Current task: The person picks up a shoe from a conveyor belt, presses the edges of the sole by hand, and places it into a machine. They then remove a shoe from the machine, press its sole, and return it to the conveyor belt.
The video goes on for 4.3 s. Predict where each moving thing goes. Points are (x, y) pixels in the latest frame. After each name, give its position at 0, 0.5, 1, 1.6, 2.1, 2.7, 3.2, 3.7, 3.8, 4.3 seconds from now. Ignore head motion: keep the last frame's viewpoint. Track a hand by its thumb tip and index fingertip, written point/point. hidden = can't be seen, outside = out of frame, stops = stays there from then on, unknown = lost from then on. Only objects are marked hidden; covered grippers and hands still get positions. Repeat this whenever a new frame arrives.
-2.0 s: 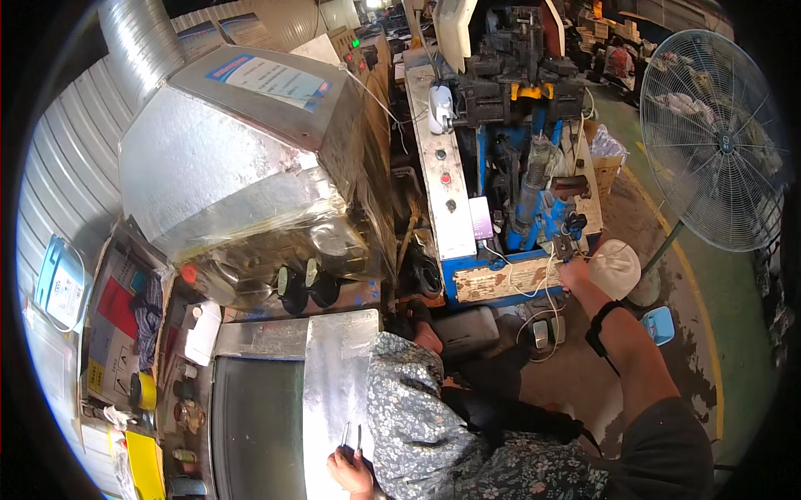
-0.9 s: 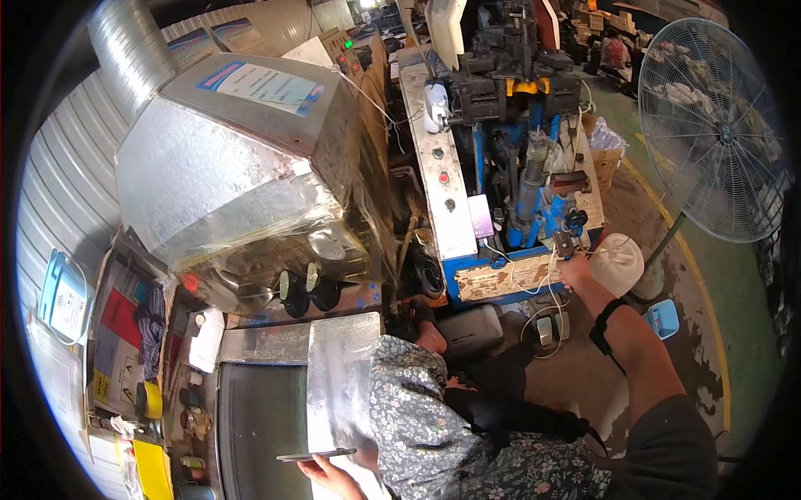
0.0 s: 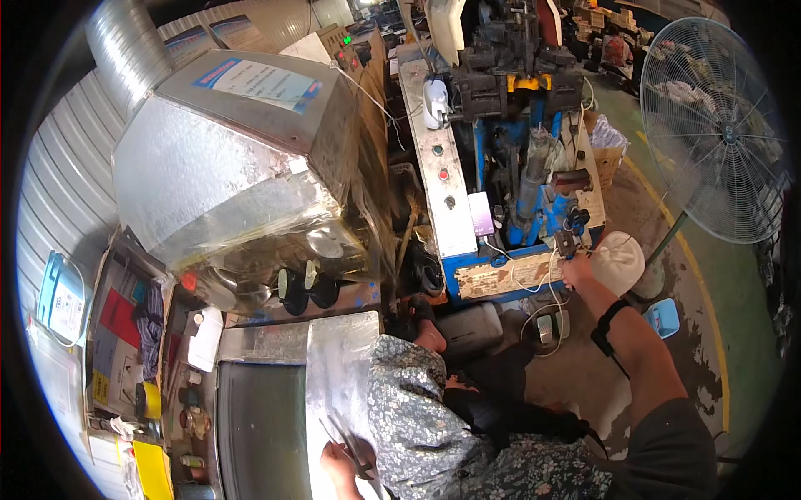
black shoe with white sole: hidden outside outside outside outside outside outside outside outside (412, 459)
left hand: (333, 444)/(339, 446) (335, 445)/(339, 447) (339, 446)/(337, 444) (348, 449)/(335, 446) (354, 456)/(338, 451) (359, 456)/(339, 450) outside outside outside outside/(373, 467)
right hand: (559, 263)/(562, 270) (553, 258)/(559, 269) (560, 256)/(566, 267) (559, 260)/(562, 268) (559, 258)/(564, 267) (565, 250)/(573, 258) (432, 351)/(433, 342) (563, 267)/(560, 269) (572, 290)/(568, 288) (403, 398)/(393, 360)

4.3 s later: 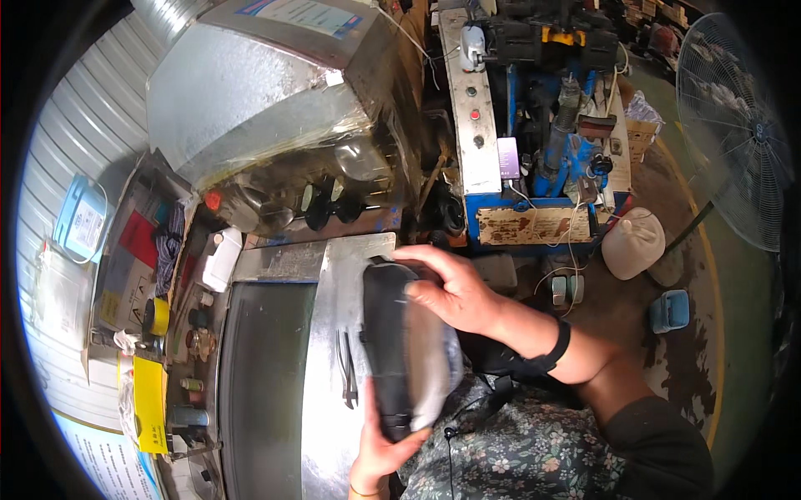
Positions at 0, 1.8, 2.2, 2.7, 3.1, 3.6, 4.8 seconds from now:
black shoe with white sole: (407, 346) (426, 359) (402, 373) (394, 374) (399, 389) (427, 373) (460, 359)
left hand: (423, 436)/(367, 382) (415, 323)/(389, 303) (373, 349)/(371, 341) (383, 374)/(381, 358) (332, 344)/(371, 321) (394, 331)/(395, 316) (474, 360)/(433, 309)
right hand: (410, 297)/(405, 258) (444, 331)/(439, 317) (431, 351)/(431, 335) (427, 374)/(428, 333) (433, 380)/(434, 345) (397, 328)/(386, 326) (479, 324)/(437, 296)

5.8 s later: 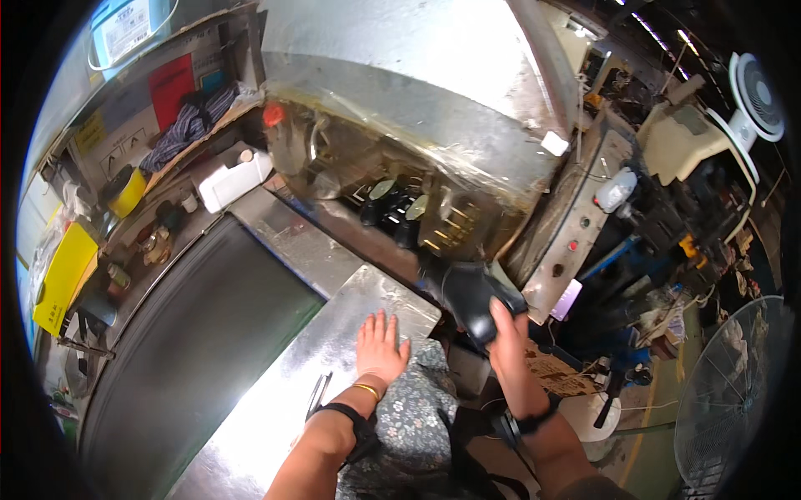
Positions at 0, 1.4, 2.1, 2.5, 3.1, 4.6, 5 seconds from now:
black shoe with white sole: (477, 300) (414, 241) (435, 236) (436, 248) stops
left hand: (405, 341)/(390, 316) (403, 344)/(389, 317) (398, 347)/(385, 320) (394, 343)/(380, 317) (391, 336)/(379, 304) (386, 339)/(376, 308) (384, 339)/(375, 311)
right hand: (493, 303)/(499, 285) (396, 269)/(409, 236) (418, 247)/(448, 225) (445, 307)/(450, 291) (582, 399)/(590, 401) (590, 394)/(589, 397) (586, 393)/(585, 396)

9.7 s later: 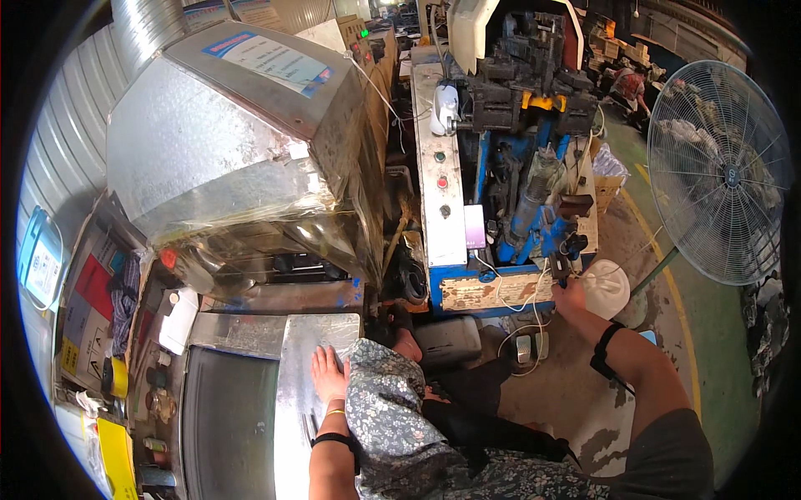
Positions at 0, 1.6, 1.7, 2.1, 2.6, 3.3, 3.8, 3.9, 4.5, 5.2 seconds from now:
left hand: (348, 362)/(328, 348) (348, 361)/(329, 347) (348, 361)/(329, 346) (349, 361)/(329, 347) (349, 360)/(329, 346) (346, 362)/(332, 359) (340, 364)/(339, 371) stops

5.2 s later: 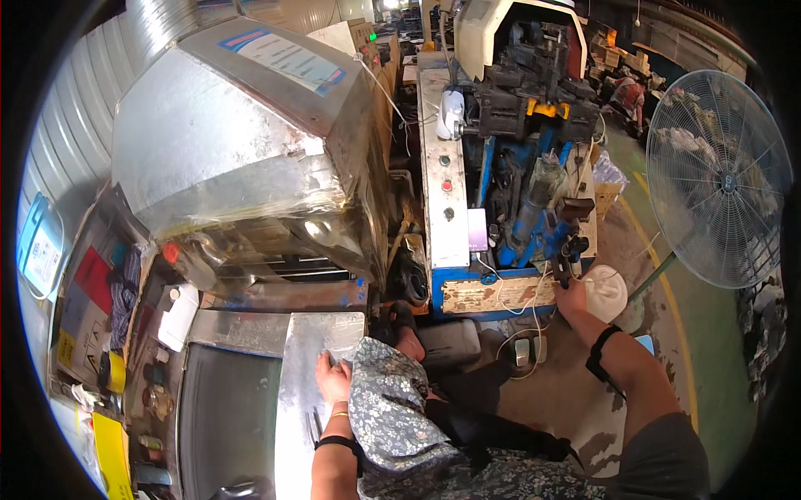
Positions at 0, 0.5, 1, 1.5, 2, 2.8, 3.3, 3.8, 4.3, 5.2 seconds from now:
black shoe with white sole: (243, 490) (243, 490) outside (256, 484) (251, 476) outside (423, 468) (429, 460) (421, 450) (398, 471)
left hand: (343, 363)/(342, 369) (340, 365)/(335, 363) outside/(221, 499) (219, 484)/(244, 470) (225, 497)/(227, 485) (423, 464)/(353, 434) (403, 450)/(351, 423) (382, 435)/(350, 410) (390, 423)/(360, 402) (382, 473)/(369, 456)
right hand: (558, 286)/(563, 286) (551, 281)/(554, 277) (551, 280)/(556, 277) (550, 331)/(560, 311) (522, 379)/(521, 374) (406, 475)/(384, 451) (389, 453)/(362, 429) (432, 411)/(425, 417) (409, 421)/(404, 396) (417, 463)/(412, 420)

